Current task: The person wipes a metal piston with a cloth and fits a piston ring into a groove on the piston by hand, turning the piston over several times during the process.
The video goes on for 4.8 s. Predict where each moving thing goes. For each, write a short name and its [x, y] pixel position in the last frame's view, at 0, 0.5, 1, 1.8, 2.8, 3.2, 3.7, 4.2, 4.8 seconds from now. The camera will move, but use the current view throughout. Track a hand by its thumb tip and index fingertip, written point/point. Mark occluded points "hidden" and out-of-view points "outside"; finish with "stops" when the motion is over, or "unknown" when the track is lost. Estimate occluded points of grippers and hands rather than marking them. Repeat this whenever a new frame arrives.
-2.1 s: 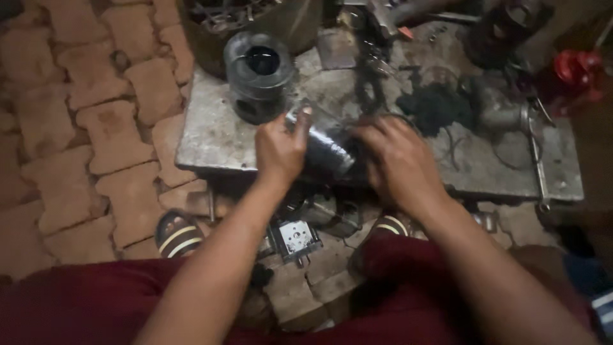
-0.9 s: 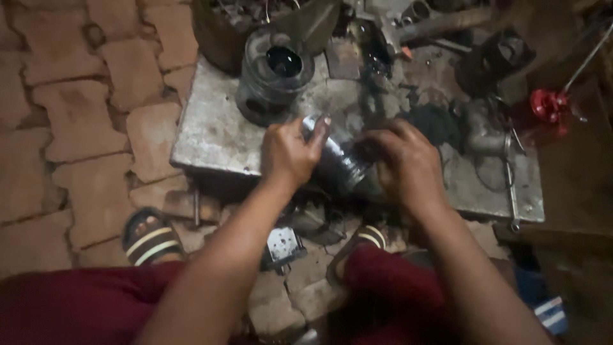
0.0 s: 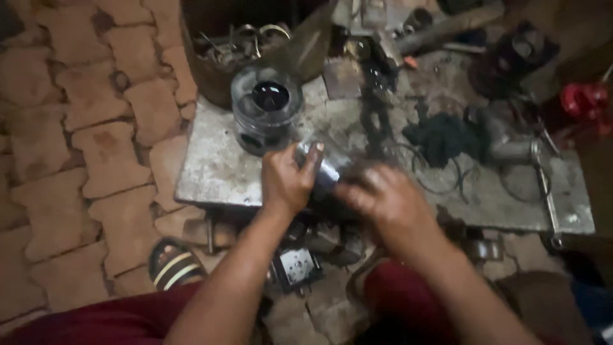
left hand: [320, 147]/[308, 155] [322, 150]/[310, 161] [319, 149]/[305, 167] [321, 150]/[307, 166] [322, 147]/[311, 160] [333, 135]/[310, 150] [332, 147]/[309, 149] [332, 139]/[317, 158] [335, 135]/[318, 149]
right hand: [367, 197]/[348, 182] [370, 197]/[350, 177] [369, 189]/[360, 174] [368, 175]/[362, 166] [374, 176]/[365, 167] [362, 202]/[349, 185] [361, 174]/[354, 165] [337, 223]/[322, 205] [361, 202]/[351, 182]

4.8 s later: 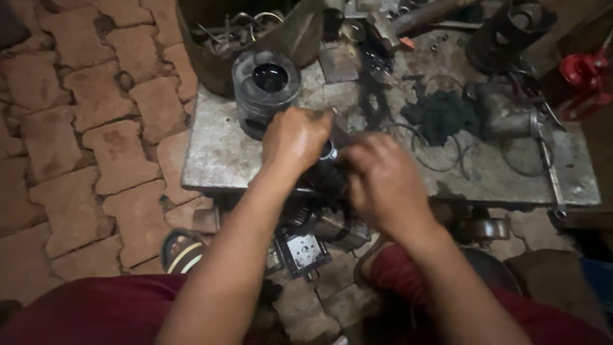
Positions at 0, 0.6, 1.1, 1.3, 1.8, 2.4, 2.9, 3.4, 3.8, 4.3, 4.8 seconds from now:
shiny grooved metal piston: [329, 160] [330, 153] [334, 158] [335, 160] [335, 160] [337, 158] [339, 149] [328, 154] [328, 153] [332, 161] [333, 161]
left hand: [332, 110]/[317, 127] [323, 108]/[316, 124] [322, 109]/[314, 125] [324, 112]/[316, 125] [325, 111]/[319, 124] [326, 107]/[322, 117] [315, 108]/[311, 121] [314, 114]/[309, 133] [316, 112]/[306, 137] stops
right hand: [360, 174]/[350, 154] [366, 179]/[352, 156] [383, 166]/[372, 144] [374, 155]/[371, 144] [370, 166]/[353, 147] [374, 163]/[358, 147] [380, 146]/[372, 134] [357, 183]/[341, 168] [356, 198]/[336, 179] [367, 182]/[351, 164] [372, 164]/[359, 153]

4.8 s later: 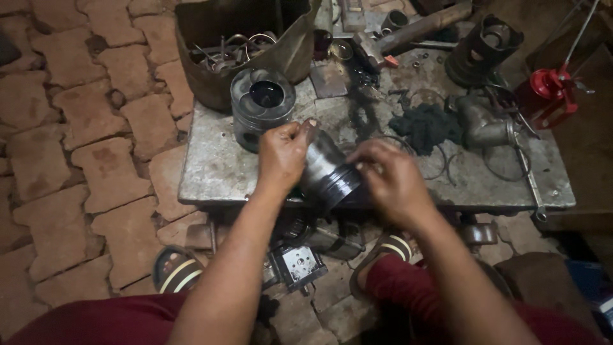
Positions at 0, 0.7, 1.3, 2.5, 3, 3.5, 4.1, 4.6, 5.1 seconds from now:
shiny grooved metal piston: [327, 170] [326, 170] [324, 162] [328, 160] [328, 160] [328, 157] [331, 165] [328, 163] [327, 160]
left hand: [312, 122]/[303, 147] [313, 122]/[304, 147] [318, 129]/[310, 145] [322, 131]/[313, 143] [325, 127]/[319, 128] [326, 123]/[317, 133] [325, 122]/[318, 129] [326, 124]/[318, 131] [325, 124]/[316, 136]
right hand: [364, 171]/[351, 161] [361, 182]/[350, 165] [340, 204]/[319, 187] [339, 208]/[323, 197] [342, 202]/[329, 193] [360, 186]/[341, 172] [355, 173]/[336, 160] [355, 185]/[340, 171] [357, 199]/[341, 185]

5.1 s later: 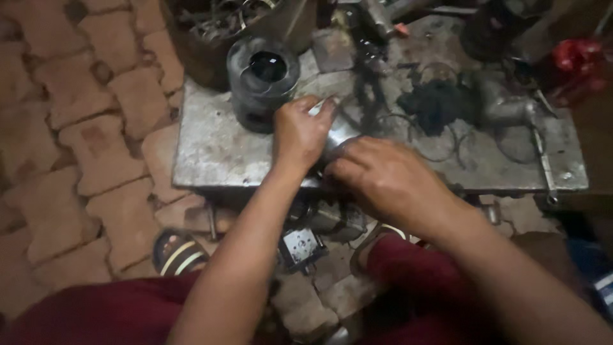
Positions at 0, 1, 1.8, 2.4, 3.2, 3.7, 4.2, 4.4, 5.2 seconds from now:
thin dark piston ring: hidden hidden hidden [389, 136] hidden hidden [392, 134] [391, 137] [385, 151]
left hand: [334, 98]/[324, 111] [332, 99]/[323, 116] [331, 98]/[319, 116] [330, 97]/[322, 113] [337, 102]/[318, 113] [335, 111]/[311, 130] [328, 106]/[318, 110] [329, 106]/[315, 108] [320, 114]/[327, 102]
right hand: [369, 181]/[352, 167] [390, 168]/[369, 153] [374, 188]/[358, 169] [385, 158]/[373, 137] [381, 174]/[364, 155] [388, 174]/[370, 151] [390, 154]/[376, 136] [375, 175]/[361, 159] [386, 169]/[376, 150]

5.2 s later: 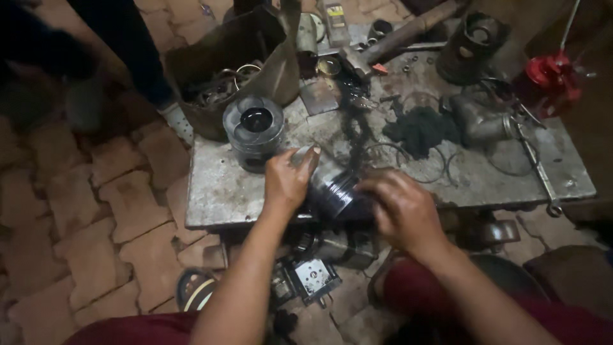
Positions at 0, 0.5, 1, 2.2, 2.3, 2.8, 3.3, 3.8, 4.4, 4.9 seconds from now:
thin dark piston ring: [372, 188] [370, 191] hidden [370, 193] [360, 199] [377, 187] [354, 204] [356, 189] [374, 173] [372, 196]
left hand: [313, 161]/[318, 149] [318, 156]/[310, 157] stops
right hand: [376, 203]/[363, 188] [370, 206]/[360, 190] [365, 215]/[353, 198] [364, 202]/[356, 191] [349, 217]/[344, 206] [365, 197]/[361, 184] [328, 227]/[330, 208] [319, 233]/[329, 196] [382, 174]/[383, 159] [336, 208]/[339, 187]

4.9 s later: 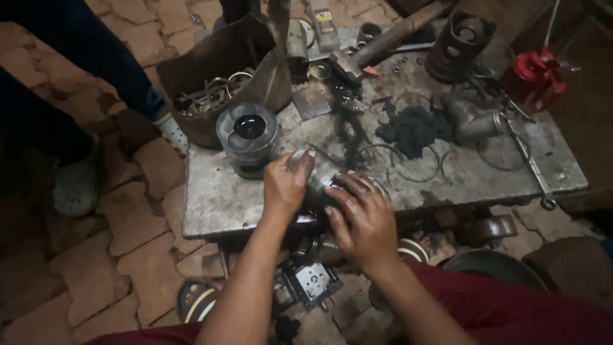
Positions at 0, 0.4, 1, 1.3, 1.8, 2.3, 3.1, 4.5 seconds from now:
shiny grooved metal piston: [323, 182] [330, 188] [330, 185] [329, 187] [327, 185] [324, 184] [329, 195] [333, 195]
thin dark piston ring: [367, 194] [366, 186] [373, 189] [376, 194] [371, 197] [368, 198] [382, 200] [389, 197]
right hand: [332, 206]/[334, 186] [319, 222]/[353, 173] [323, 227]/[345, 184] [323, 234]/[344, 183] [325, 233]/[327, 191] [324, 230]/[328, 190] [323, 233]/[349, 175] [326, 227]/[357, 170]

